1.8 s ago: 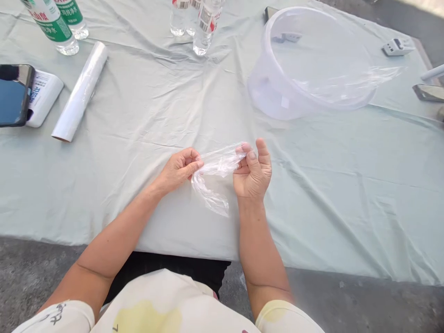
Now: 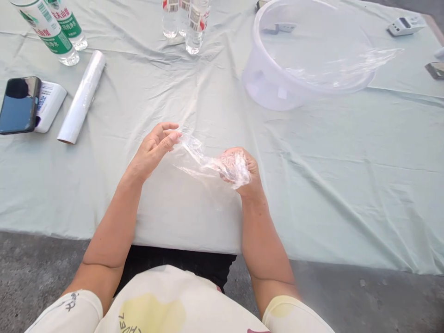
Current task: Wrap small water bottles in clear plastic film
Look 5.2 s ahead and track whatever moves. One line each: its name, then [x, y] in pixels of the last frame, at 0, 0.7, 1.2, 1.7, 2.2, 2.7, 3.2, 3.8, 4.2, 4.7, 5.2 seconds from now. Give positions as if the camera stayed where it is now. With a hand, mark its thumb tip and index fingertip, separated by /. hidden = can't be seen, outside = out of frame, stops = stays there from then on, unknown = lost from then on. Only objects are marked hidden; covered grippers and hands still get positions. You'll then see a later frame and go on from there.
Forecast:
clear plastic film sheet: [207, 164] [203, 178] [201, 191] [204, 176] [197, 174] [200, 171] [198, 165] [202, 158] [206, 162] [203, 164] [209, 183]
left hand: [179, 139]/[178, 129] [205, 162]/[194, 173] [201, 178]/[194, 185] [184, 160]/[180, 170] [171, 163]/[157, 162] [159, 156]/[165, 155] [175, 174]/[170, 150] [173, 187]/[170, 145] [177, 178]/[170, 148] [172, 188]/[169, 143] [171, 188]/[166, 144]
right hand: [224, 158]/[223, 158] [222, 161]/[221, 163] [221, 154]/[219, 161] [222, 152]/[224, 157] [223, 157]/[229, 152] [258, 149]/[256, 149] [199, 184]/[204, 150] [221, 190]/[224, 164] [178, 203]/[173, 206] [193, 214]/[185, 200] [220, 122]/[220, 116]

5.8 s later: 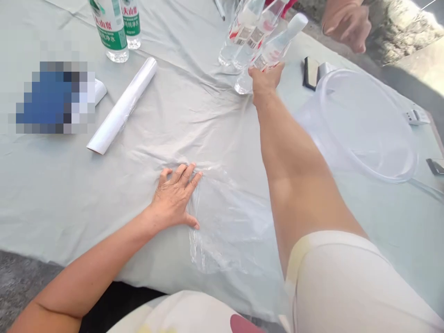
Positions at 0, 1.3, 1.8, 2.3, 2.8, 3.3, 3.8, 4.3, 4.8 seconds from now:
clear plastic film sheet: [230, 227] [233, 229] [234, 218] [243, 222] [246, 220] [244, 217] [245, 234] [242, 239] [249, 226]
small red-label water bottle: [269, 56] [218, 217] [218, 217] [218, 217] [219, 216] [222, 212] [216, 210] [227, 215] [243, 228]
left hand: [198, 229]/[199, 175] [193, 188]/[193, 164] [194, 197]/[187, 188] [201, 260]/[197, 265] [230, 268]/[220, 268] [222, 259]/[228, 269] [217, 263]/[227, 274] [234, 269]/[238, 283] [260, 294]/[262, 297]
right hand: [250, 71]/[262, 63] [239, 204]/[238, 192] [214, 163]/[219, 162] [247, 197]/[253, 187] [256, 200]/[261, 197] [279, 166]/[279, 169] [271, 189]/[252, 186] [259, 201]/[250, 205] [316, 193]/[305, 184]

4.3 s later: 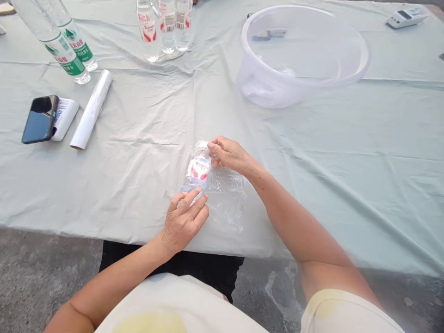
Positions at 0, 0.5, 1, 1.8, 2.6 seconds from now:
clear plastic film sheet: [219, 188] [226, 177] [238, 186] [256, 171] [187, 135]
small red-label water bottle: [198, 170] [212, 175] [236, 186] [253, 182] [193, 147]
left hand: [199, 203]/[205, 212] [225, 216]/[230, 220] [273, 279]/[267, 274] [234, 196]/[225, 208] [164, 144]/[175, 147]
right hand: [209, 144]/[208, 152] [252, 120]/[247, 118] [243, 167]/[239, 172] unknown

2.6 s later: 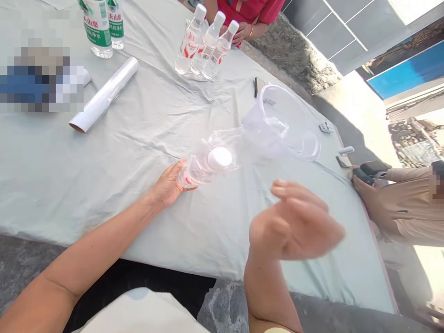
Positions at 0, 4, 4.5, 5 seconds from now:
right hand: [253, 212]/[262, 187] [231, 166]/[224, 165] [274, 167]/[267, 165] unknown

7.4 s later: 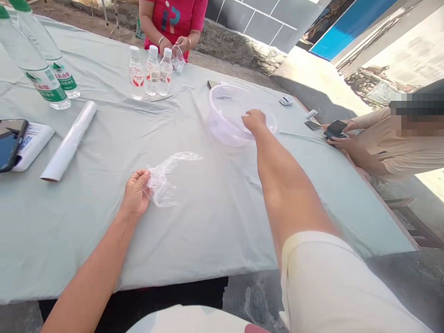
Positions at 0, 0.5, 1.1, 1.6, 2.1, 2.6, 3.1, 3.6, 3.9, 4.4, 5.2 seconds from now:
clear plastic film sheet: [165, 176] [186, 179] [188, 195] [188, 195] [186, 189] [180, 184] [182, 190] [179, 192] [182, 179] [179, 167] [173, 175]
left hand: [152, 171]/[146, 175] [169, 179]/[164, 184] [174, 186]/[172, 190] [171, 189]/[163, 190] [165, 185]/[160, 179] [156, 182]/[158, 179] [143, 178]/[146, 177] [146, 180]/[149, 179] [155, 191]/[155, 171] [148, 200]/[148, 194] [149, 184]/[144, 158]

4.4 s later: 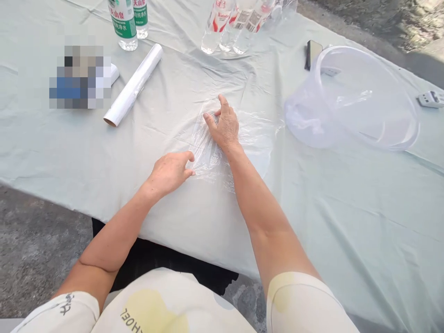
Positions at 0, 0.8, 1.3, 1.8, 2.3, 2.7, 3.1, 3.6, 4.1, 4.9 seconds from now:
small red-label water bottle: [218, 23] [218, 23] [220, 7] [224, 40] [207, 143] [203, 143] [201, 141] [203, 141] [212, 142] [234, 149]
clear plastic film sheet: [232, 148] [220, 154] [228, 145] [228, 145] [228, 145] [228, 145] [231, 150] [234, 147] [234, 146] [239, 158]
left hand: [192, 172]/[193, 166] [194, 156]/[197, 125] [198, 158]/[198, 124] [195, 159]/[197, 124] [193, 162]/[197, 123] [183, 126]/[181, 117] [178, 152]/[179, 157] [190, 149]/[187, 155] [211, 161]/[210, 154] unknown
right hand: [203, 116]/[212, 98] [212, 139]/[215, 114] [216, 20]/[235, 5] [223, 35]/[224, 35] [210, 122]/[212, 132] [203, 122]/[215, 128] [207, 121]/[215, 125] [209, 121]/[215, 125] [218, 118]/[215, 96] [256, 121]/[245, 123]

